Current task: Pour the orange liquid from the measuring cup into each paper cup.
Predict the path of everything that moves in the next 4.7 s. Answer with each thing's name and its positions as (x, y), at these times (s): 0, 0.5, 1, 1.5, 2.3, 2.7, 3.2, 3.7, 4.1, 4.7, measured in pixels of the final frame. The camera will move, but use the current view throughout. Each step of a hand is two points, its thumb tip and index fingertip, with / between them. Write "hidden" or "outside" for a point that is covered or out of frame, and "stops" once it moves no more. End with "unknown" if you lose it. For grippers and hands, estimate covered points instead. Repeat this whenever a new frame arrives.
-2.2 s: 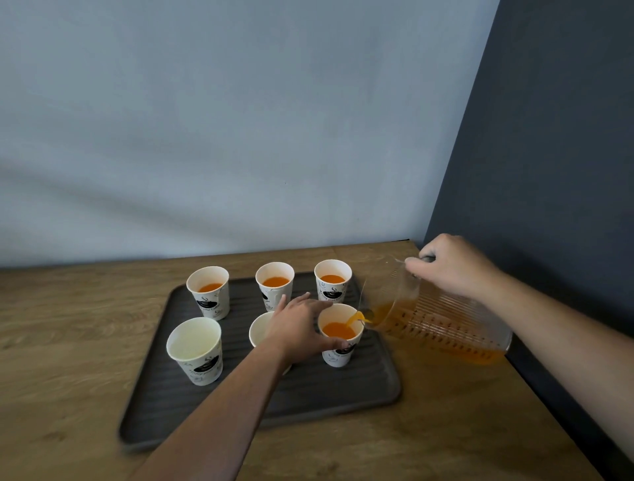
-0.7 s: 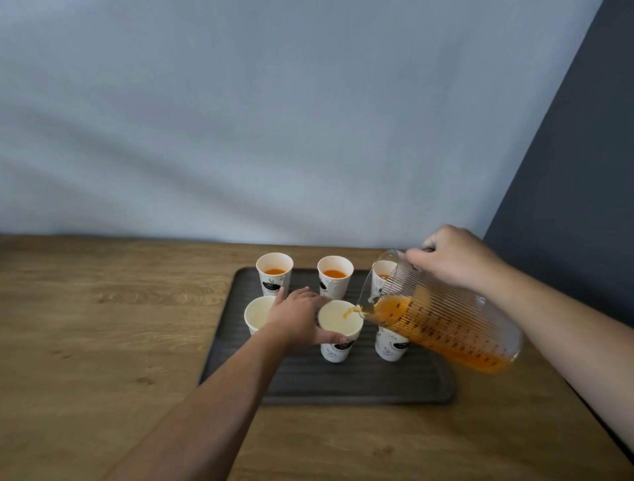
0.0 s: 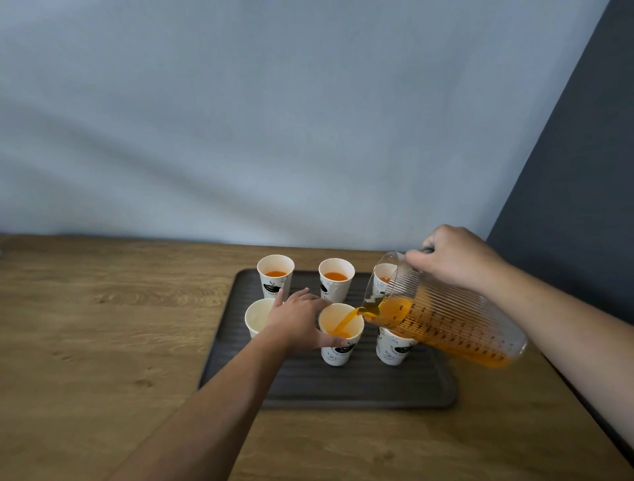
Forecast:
clear plastic measuring jug: (444, 312) (449, 313) (451, 313) (449, 312) (399, 282) (369, 281) (358, 281) stops
left hand: (348, 339)/(334, 299) (348, 339)/(335, 299) (348, 340)/(334, 298) (349, 340)/(334, 297) (291, 337)/(265, 282) (284, 335)/(262, 298) (286, 339)/(266, 298) (284, 339)/(261, 294) stops
right hand: (401, 253)/(440, 267) (404, 253)/(442, 267) (407, 254)/(442, 267) (418, 251)/(450, 264) (376, 217)/(413, 220) (334, 227)/(361, 232) (312, 234)/(339, 239) stops

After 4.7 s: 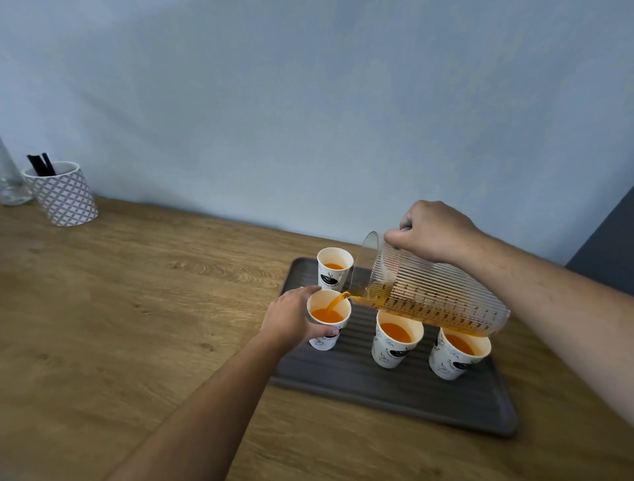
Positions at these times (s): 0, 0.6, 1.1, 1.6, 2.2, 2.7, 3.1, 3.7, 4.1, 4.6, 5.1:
clear plastic measuring jug: (432, 287) (433, 287) (432, 287) (452, 282) (477, 253) (425, 236) (413, 239) (408, 239) (411, 235) (452, 232) (486, 261)
left hand: (340, 330)/(320, 284) (341, 330)/(321, 284) (341, 331)/(320, 284) (348, 329)/(320, 271) (353, 282)/(326, 236) (348, 278)/(323, 244) (349, 271)/(326, 243) (347, 275)/(326, 244) (349, 275)/(324, 239) (377, 275)/(355, 230) (402, 288)/(387, 256)
right hand: (388, 234)/(415, 244) (388, 235)/(413, 244) (394, 234)/(420, 243) (445, 216)/(483, 223) (470, 185)/(513, 190) (395, 192)/(421, 194) (380, 200)/(401, 205) (374, 201)/(394, 206) (386, 193)/(409, 197) (443, 179)/(472, 177) (455, 220)/(478, 224)

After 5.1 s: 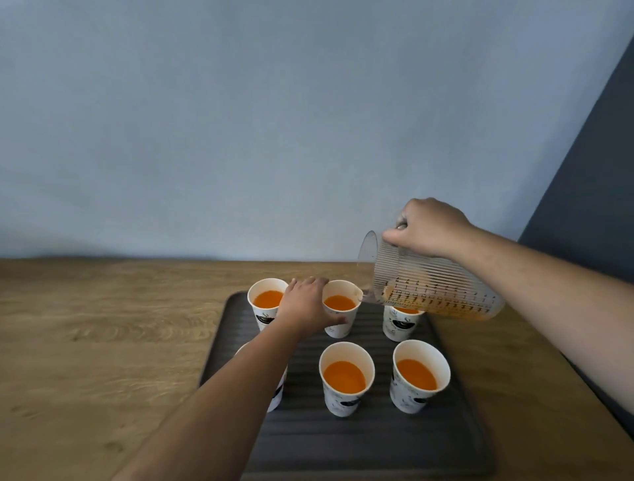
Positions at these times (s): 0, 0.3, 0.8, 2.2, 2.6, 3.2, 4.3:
clear plastic measuring jug: (429, 278) (423, 278) (420, 276) (507, 289) (499, 288) (498, 284) (562, 360)
left hand: (349, 315)/(330, 277) (348, 313)/(329, 279) (348, 312)/(328, 279) (410, 316)/(392, 282) (411, 314)/(393, 281) (410, 313)/(392, 280) (396, 386)/(374, 316)
right hand: (389, 232)/(412, 236) (380, 234)/(404, 242) (375, 235)/(399, 244) (467, 242)/(496, 248) (455, 246)/(483, 254) (447, 242)/(476, 253) (529, 273)/(581, 303)

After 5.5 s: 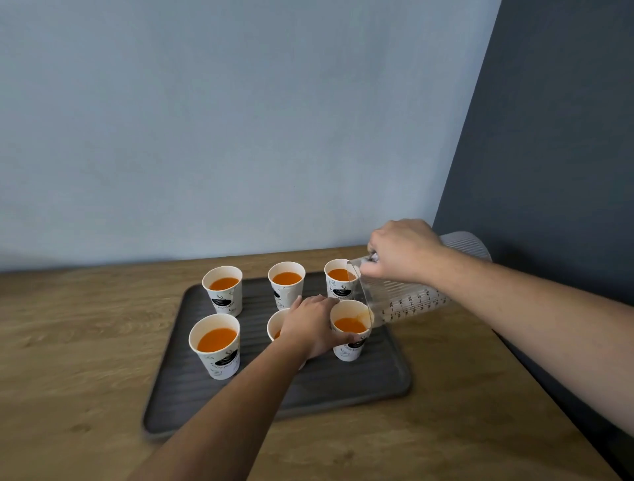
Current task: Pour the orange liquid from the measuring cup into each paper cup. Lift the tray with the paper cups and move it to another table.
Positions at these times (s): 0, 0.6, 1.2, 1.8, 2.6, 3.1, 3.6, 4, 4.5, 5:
clear plastic measuring jug: (416, 284) (414, 280) (441, 283) (447, 279) (436, 278) stops
dark ribbed tray with paper cups: (280, 344) (280, 344) (280, 344) (280, 344) (280, 344) (280, 344) (286, 341) (282, 346) (285, 362) (365, 440)
left hand: (359, 332)/(341, 296) (358, 331)/(341, 297) (359, 331)/(341, 297) (365, 329)/(343, 293) (363, 318)/(338, 278) (183, 285)/(171, 280) (176, 343)/(165, 343) (167, 340)/(159, 353) (160, 336)/(152, 348) (204, 366)/(198, 384)
right hand: (359, 256)/(387, 262) (350, 260)/(381, 262) (422, 230)/(452, 240) (488, 260)/(490, 278) (489, 251)/(498, 259) (382, 294)/(379, 292) (370, 318)/(374, 317) (373, 316)/(377, 318) (398, 334)/(395, 335) (535, 418)/(523, 416)

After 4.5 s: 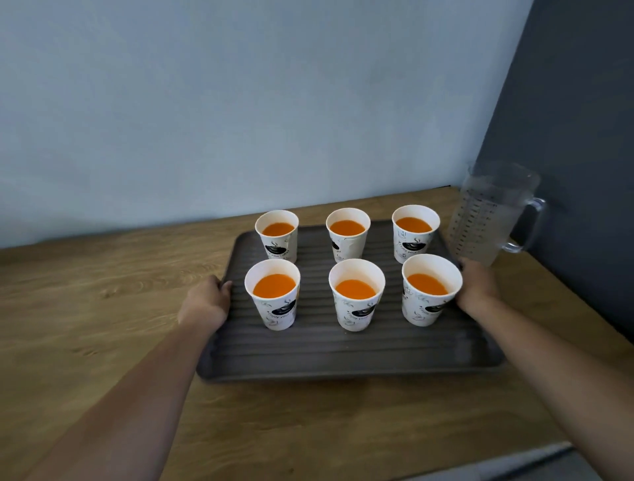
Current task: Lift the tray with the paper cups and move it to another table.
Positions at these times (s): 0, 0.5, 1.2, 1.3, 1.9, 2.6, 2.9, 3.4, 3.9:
dark ribbed tray with paper cups: (347, 298) (443, 354) outside outside hidden hidden hidden hidden hidden
left hand: (226, 280)/(219, 292) (278, 300)/(272, 316) (524, 401)/(508, 417) (588, 425)/(564, 434) outside outside outside outside outside
right hand: (451, 270)/(447, 272) (608, 331)/(592, 331) outside outside unknown

